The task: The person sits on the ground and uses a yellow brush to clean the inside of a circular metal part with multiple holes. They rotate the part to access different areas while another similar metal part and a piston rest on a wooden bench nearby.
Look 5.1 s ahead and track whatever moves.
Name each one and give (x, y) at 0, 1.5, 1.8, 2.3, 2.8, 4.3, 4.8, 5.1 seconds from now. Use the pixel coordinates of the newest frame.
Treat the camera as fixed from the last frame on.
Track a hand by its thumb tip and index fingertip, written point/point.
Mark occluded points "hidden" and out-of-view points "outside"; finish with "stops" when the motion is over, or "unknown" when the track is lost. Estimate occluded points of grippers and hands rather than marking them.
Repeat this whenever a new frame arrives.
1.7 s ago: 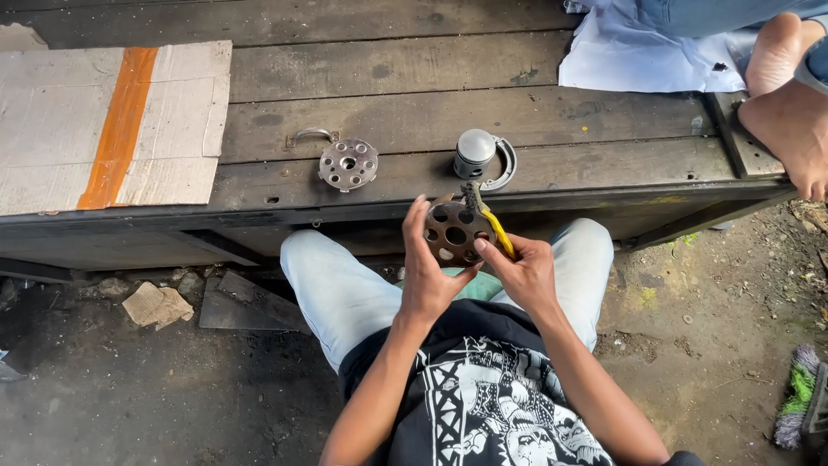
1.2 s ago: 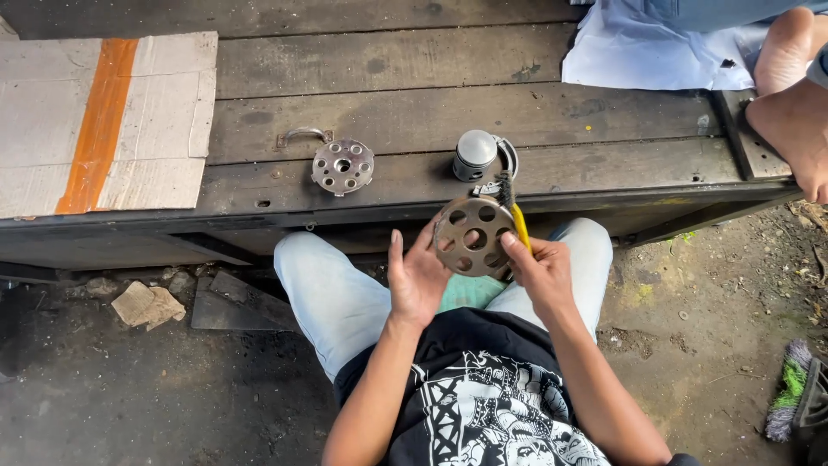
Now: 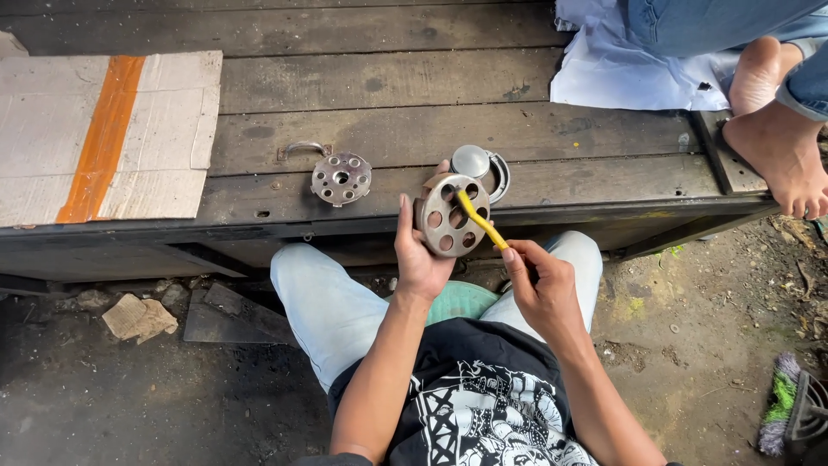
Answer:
round metal clutch housing with large holes: (454, 215) (436, 259) (432, 259) (427, 257) (427, 256) (402, 250) stops
yellow brush: (485, 225) (456, 258) (458, 270) (455, 269) (459, 261) (465, 282) (470, 261) (460, 257)
left hand: (401, 195)/(440, 164) (385, 240)/(423, 219) (384, 242)/(421, 218) (378, 243)/(415, 217) (376, 241)/(412, 216) (349, 246)/(379, 212) stops
right hand: (507, 250)/(497, 253) (488, 273)/(474, 267) (479, 283)/(468, 276) (484, 283)/(475, 276) (492, 275)/(480, 272) (499, 289)/(486, 289) (501, 274)/(487, 276) (489, 272)/(478, 281)

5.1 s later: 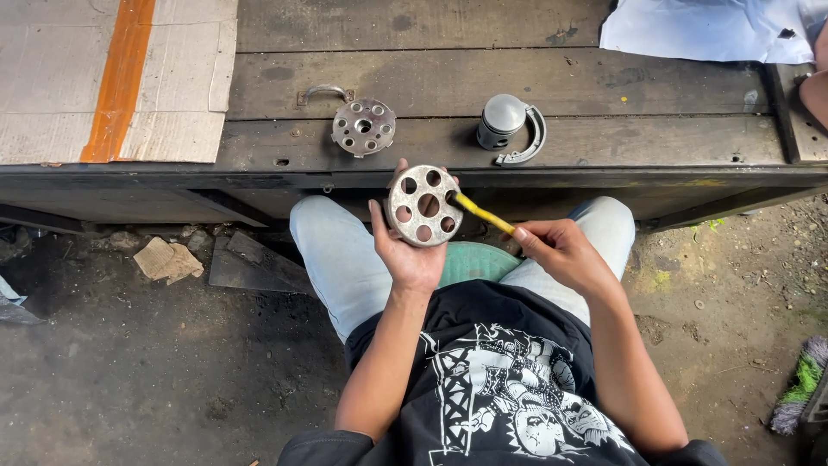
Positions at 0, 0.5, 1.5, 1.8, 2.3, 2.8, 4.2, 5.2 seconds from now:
yellow brush: (486, 216) (487, 224) (478, 226) (486, 225) (530, 199) (461, 242) (450, 251) (462, 249)
left hand: (368, 199)/(398, 164) (368, 204)/(395, 166) (381, 208)/(411, 168) (378, 206)/(410, 167) (353, 207)/(384, 161) (355, 211)/(385, 165) (356, 212)/(379, 170) (357, 213)/(378, 172)
right hand: (516, 234)/(503, 242) (517, 236)/(506, 243) (508, 242)/(497, 248) (514, 239)/(503, 242) (557, 220)/(545, 235) (490, 255)/(501, 287) (477, 275)/(493, 310) (490, 270)/(509, 303)

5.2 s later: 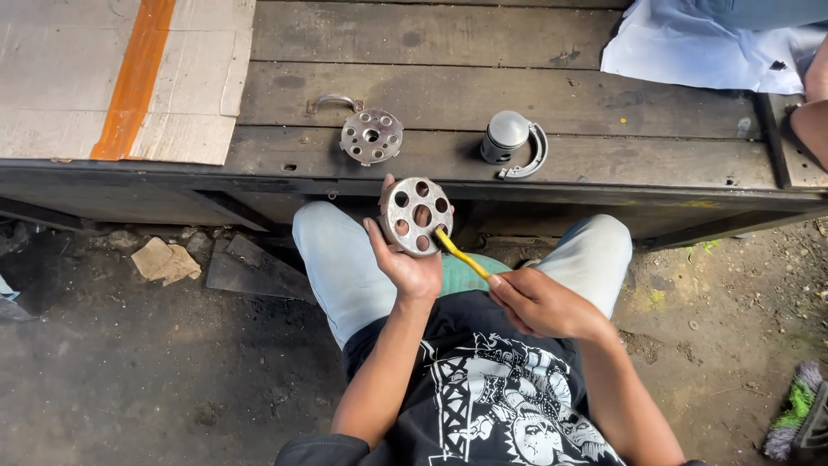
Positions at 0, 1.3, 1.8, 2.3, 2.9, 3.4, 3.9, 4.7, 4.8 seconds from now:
round metal clutch housing with large holes: (418, 216) (434, 217) (461, 230) (472, 238) (474, 240) (478, 243) (475, 241) (464, 231) (466, 232)
yellow brush: (464, 258) (471, 256) (484, 255) (486, 254) (492, 253) (493, 258) (493, 255) (496, 238) (501, 237)
left hand: (363, 219)/(385, 180) (378, 207)/(413, 175) (419, 197)/(457, 179) (437, 200)/(472, 188) (438, 202)/(474, 191) (445, 205)/(480, 197) (439, 207)/(473, 197) (421, 208)/(456, 181) (426, 209)/(459, 181)
right hand: (491, 279)/(508, 313) (501, 269)/(522, 304) (518, 267)/(520, 271) (519, 266)/(520, 265) (526, 266)/(528, 266) (522, 267)/(523, 267) (524, 267)/(525, 267) (526, 258)/(532, 270) (529, 253)/(532, 264)

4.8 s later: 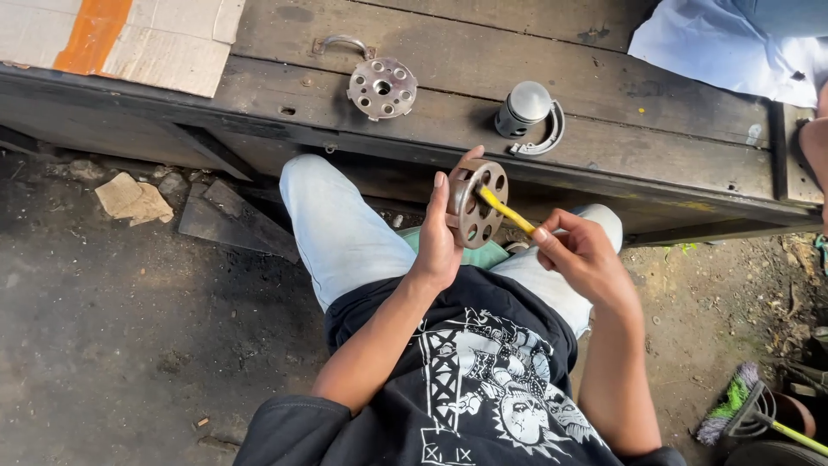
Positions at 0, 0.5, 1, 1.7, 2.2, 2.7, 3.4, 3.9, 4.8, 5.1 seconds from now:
yellow brush: (508, 214) (508, 217) (506, 218) (512, 205) (506, 214) (503, 219) (517, 201) (515, 235) (511, 234) (521, 222)
left hand: (439, 174)/(476, 148) (433, 178)/(467, 145) (441, 182)/(474, 149) (451, 186)/(486, 155) (444, 182)/(476, 151) (438, 181)/(470, 147) (475, 197)/(487, 154) (492, 235)/(482, 157) (485, 229)/(477, 156) (486, 229)/(478, 155)
right hand: (536, 234)/(537, 246) (535, 238)/(539, 251) (532, 238)/(536, 252) (532, 228)/(534, 248) (532, 236)/(536, 255) (529, 240)/(534, 261) (536, 222)/(533, 249) (548, 253)/(548, 276) (543, 248)/(537, 258) (555, 239)/(546, 249)

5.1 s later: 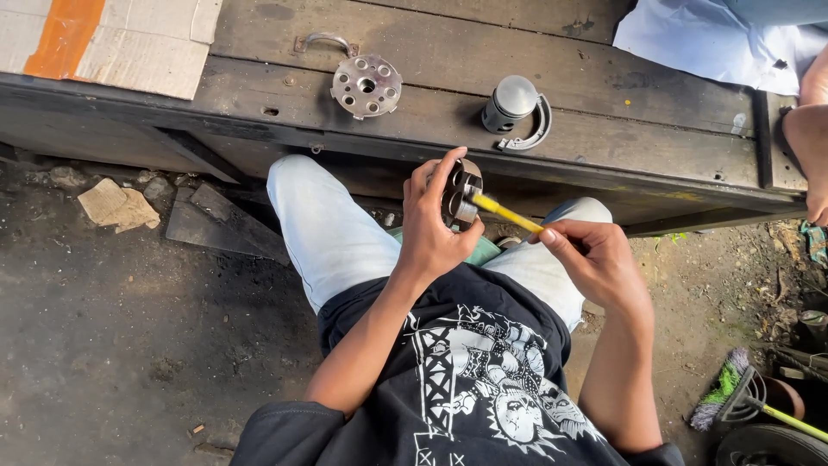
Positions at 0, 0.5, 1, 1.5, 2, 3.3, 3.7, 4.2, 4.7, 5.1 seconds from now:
round metal clutch housing with large holes: (463, 194) (466, 194) (464, 190) (478, 208) (483, 220) (485, 221) (481, 220) (480, 229) (477, 227) (460, 202)
yellow brush: (508, 216) (500, 230) (501, 229) (523, 196) (535, 212) (541, 205) (530, 207) (535, 217) (541, 219) (536, 194)
left hand: (474, 225)/(462, 150) (476, 225)/(463, 151) (473, 223)/(464, 150) (487, 227)/(481, 156) (488, 247)/(509, 176) (486, 247)/(509, 176) (486, 247)/(501, 183) (486, 256)/(505, 194) (483, 258)/(504, 190) (455, 225)/(475, 160)
right hand: (542, 233)/(534, 243) (534, 243)/(529, 257) (534, 244)/(527, 257) (557, 219)/(543, 235) (571, 236)/(553, 247) (573, 221)/(584, 266) (563, 231)/(546, 247) (568, 237)/(554, 254) (576, 232)/(596, 278) (565, 218)/(566, 256)

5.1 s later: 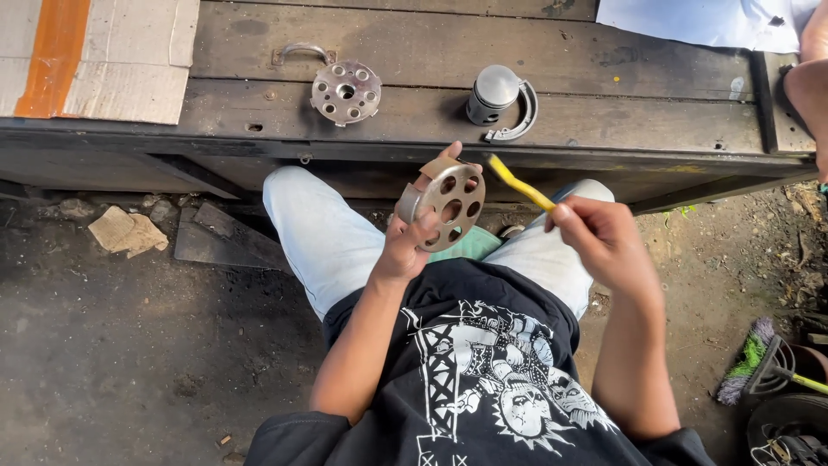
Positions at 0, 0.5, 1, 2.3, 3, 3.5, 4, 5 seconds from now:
round metal clutch housing with large holes: (442, 203) (447, 204) (452, 204) (427, 189) (423, 189) (427, 189) (423, 188) (413, 185)
yellow brush: (523, 186) (500, 178) (515, 186) (499, 191) (475, 196) (490, 177) (480, 189) (478, 199)
left hand: (439, 227)/(454, 158) (385, 178)/(443, 140) (392, 176)/(456, 141) (364, 172)/(409, 135) (366, 176)/(402, 137) (372, 176)/(403, 136) (368, 176)/(400, 138) (353, 174)/(388, 138)
right hand: (554, 208)/(559, 246) (526, 206)/(520, 229) (546, 214)/(545, 234) (529, 211)/(534, 242) (502, 214)/(509, 245) (518, 202)/(521, 234) (510, 210)/(515, 238) (510, 220)/(514, 241)

